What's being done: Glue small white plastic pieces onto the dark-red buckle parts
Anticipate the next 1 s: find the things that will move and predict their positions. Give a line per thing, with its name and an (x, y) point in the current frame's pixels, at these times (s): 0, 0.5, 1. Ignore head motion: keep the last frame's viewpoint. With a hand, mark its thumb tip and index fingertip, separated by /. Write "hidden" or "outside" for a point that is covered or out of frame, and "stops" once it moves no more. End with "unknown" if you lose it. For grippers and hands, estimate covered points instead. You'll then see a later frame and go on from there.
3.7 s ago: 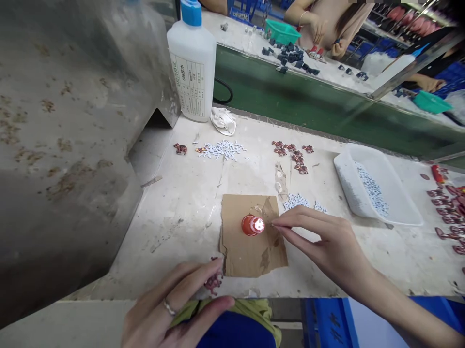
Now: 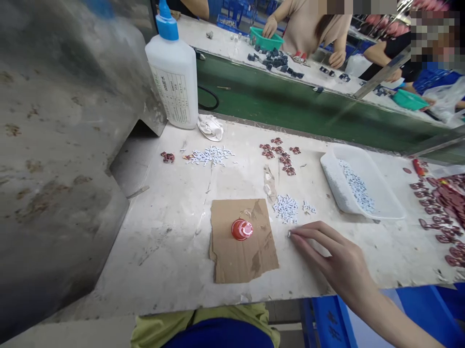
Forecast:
small white plastic piece: (289, 234) (286, 236) (276, 233)
right hand: (299, 237)/(293, 235) (294, 239)/(290, 235) (283, 236)/(278, 238)

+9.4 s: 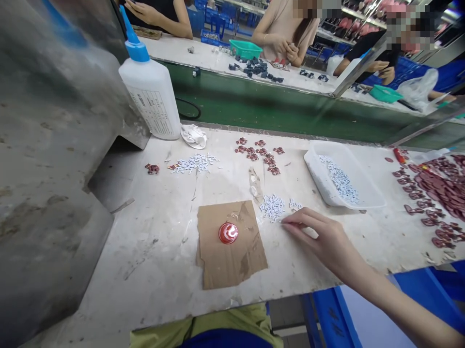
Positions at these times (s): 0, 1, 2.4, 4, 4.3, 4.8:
dark-red buckle part: hidden (199, 288) (233, 281) (268, 146) stops
small white plastic piece: (282, 222) (260, 230) (224, 273) hidden hidden hidden
right hand: (288, 223)/(282, 224) (267, 232)/(261, 234) (232, 274)/(225, 280) (274, 190)/(268, 188) (280, 225)/(270, 223) (283, 230)/(274, 230)

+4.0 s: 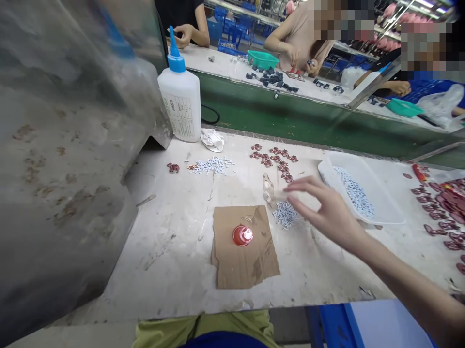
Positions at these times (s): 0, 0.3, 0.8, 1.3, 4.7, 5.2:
small white plastic piece: hidden (283, 226) (286, 233) (263, 234) hidden hidden
small white plastic piece: hidden hidden hidden hidden (287, 228) (266, 234)
right hand: (290, 196)/(284, 193) (294, 231)/(283, 229) (297, 237)/(287, 236) (272, 237)/(264, 240) (301, 235)/(288, 231) (274, 235)/(270, 238)

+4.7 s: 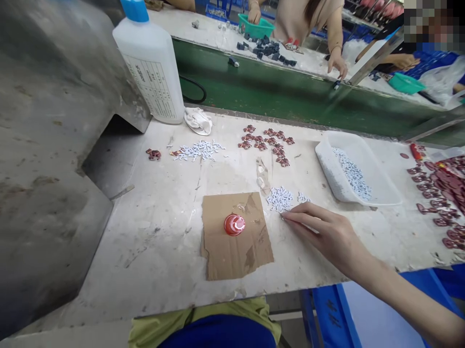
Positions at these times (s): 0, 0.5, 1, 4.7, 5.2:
dark-red buckle part: hidden (186, 291) (203, 282) (285, 155) (285, 155)
small white plastic piece: (281, 215) (258, 223) (243, 222) hidden hidden
right hand: (295, 222)/(282, 218) (267, 224)/(262, 228) (254, 224)/(244, 228) (260, 224)/(253, 227) (255, 224)/(246, 227)

